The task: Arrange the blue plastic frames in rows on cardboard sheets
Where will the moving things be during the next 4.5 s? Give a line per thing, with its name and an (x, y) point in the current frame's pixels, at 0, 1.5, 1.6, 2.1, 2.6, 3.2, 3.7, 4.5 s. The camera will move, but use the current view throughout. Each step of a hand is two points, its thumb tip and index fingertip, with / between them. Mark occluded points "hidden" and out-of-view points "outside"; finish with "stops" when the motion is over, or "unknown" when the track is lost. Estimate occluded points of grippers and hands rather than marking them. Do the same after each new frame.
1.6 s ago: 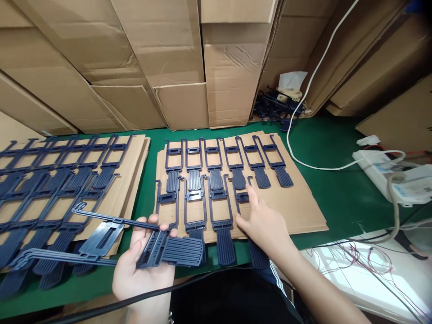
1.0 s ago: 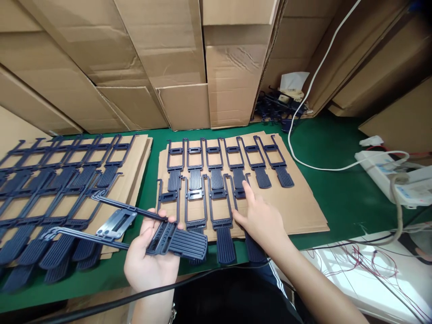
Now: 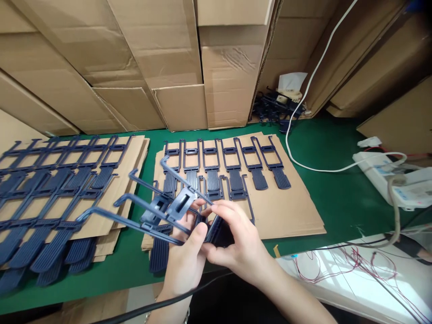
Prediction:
blue plastic frame: (197, 214) (273, 217) (274, 217) (271, 214) (270, 218) stops
blue plastic frame: (173, 225) (70, 253) (77, 250) (107, 238) (180, 237) (211, 224) (312, 215) (295, 214)
left hand: (203, 219)/(199, 201) (92, 234)/(60, 233) (102, 234)/(65, 232) (139, 226)/(127, 215) (190, 271)/(203, 218) (237, 272)/(214, 197) (200, 221)/(192, 198) (160, 223)/(168, 218)
right hand: (206, 247)/(211, 210) (268, 222)/(282, 204) (267, 221)/(282, 203) (264, 218)/(282, 195) (273, 219)/(283, 194) (235, 249)/(240, 211) (309, 227)/(338, 206) (293, 223)/(310, 203)

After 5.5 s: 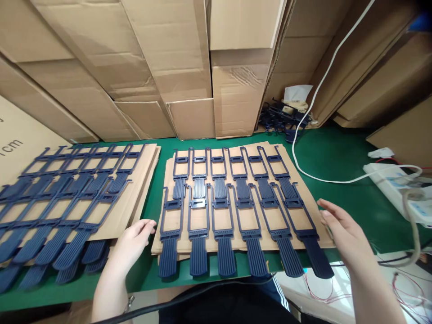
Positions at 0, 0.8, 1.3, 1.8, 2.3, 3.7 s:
blue plastic frame: (249, 227) (249, 227) (249, 227) (249, 227) (240, 225) (235, 221)
blue plastic frame: (278, 227) (278, 227) (278, 227) (278, 227) (267, 225) (265, 221)
blue plastic frame: (303, 226) (303, 226) (303, 226) (303, 226) (292, 225) (293, 223)
cardboard sheet with rows of blue frames: (236, 196) (236, 196) (231, 200) (228, 198) (225, 195) (220, 193)
left hand: (155, 221)/(155, 226) (160, 225)/(159, 233) (154, 233)/(152, 240) (155, 236)/(155, 235) (153, 228)/(155, 220) (138, 229)/(140, 219)

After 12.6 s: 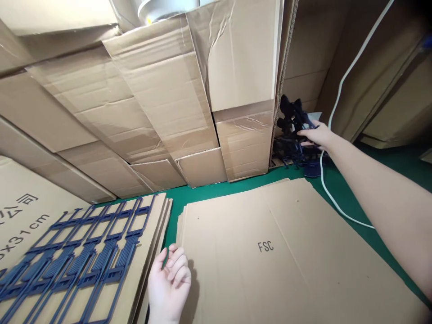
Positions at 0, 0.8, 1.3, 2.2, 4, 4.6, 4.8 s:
bunch of blue plastic frames: (297, 124) (292, 226) (216, 266) (214, 281) hidden (164, 288) (158, 287)
blue plastic frame: hidden hidden hidden hidden (263, 274) (218, 278) (196, 272)
left hand: (173, 252)/(168, 252) (215, 257)/(215, 244) (209, 249)/(210, 241) (210, 248)/(216, 244) unknown
right hand: (297, 133)/(299, 124) (301, 246)/(297, 226) (226, 299)/(220, 252) (229, 260)/(241, 269) (261, 214)/(256, 222) (217, 278)/(214, 252) (197, 269)/(196, 243)

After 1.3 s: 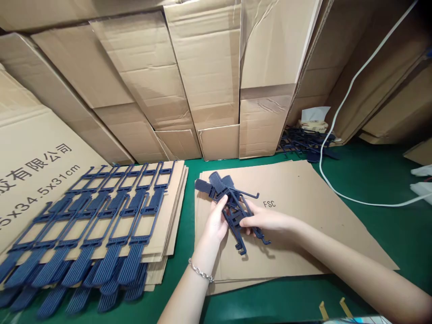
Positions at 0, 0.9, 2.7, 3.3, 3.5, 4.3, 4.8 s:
bunch of blue plastic frames: (231, 207) (228, 217) hidden (193, 213) (189, 213) (184, 212) (191, 207)
blue plastic frame: hidden hidden (268, 207) (239, 203) (222, 199) (214, 188) (214, 188)
right hand: (240, 222)/(233, 200) (241, 204)/(249, 212) (269, 174)/(264, 181) (229, 217)/(225, 204) (213, 211)/(211, 196) (216, 288)/(204, 239) (225, 276)/(210, 239)

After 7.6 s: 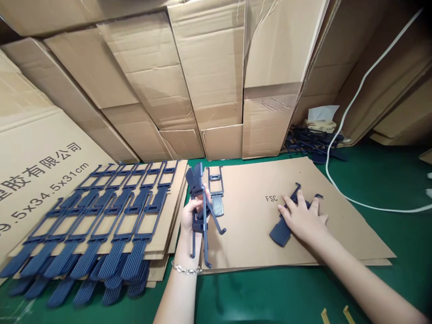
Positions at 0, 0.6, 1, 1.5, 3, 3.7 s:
bunch of blue plastic frames: (202, 209) (193, 203) (192, 203) (185, 204) (184, 204) (194, 202)
blue plastic frame: (294, 216) (246, 265) (247, 261) (222, 252) (213, 238) (214, 235)
left hand: (201, 202)/(199, 183) (196, 202)/(187, 184) (194, 204)/(185, 184) (187, 205)/(178, 184) (188, 202)/(179, 184) (192, 201)/(188, 179)
right hand: (283, 204)/(284, 195) (225, 263)/(228, 250) (231, 246)/(228, 241) (205, 239)/(206, 226) (199, 245)/(200, 217) (212, 218)/(211, 196)

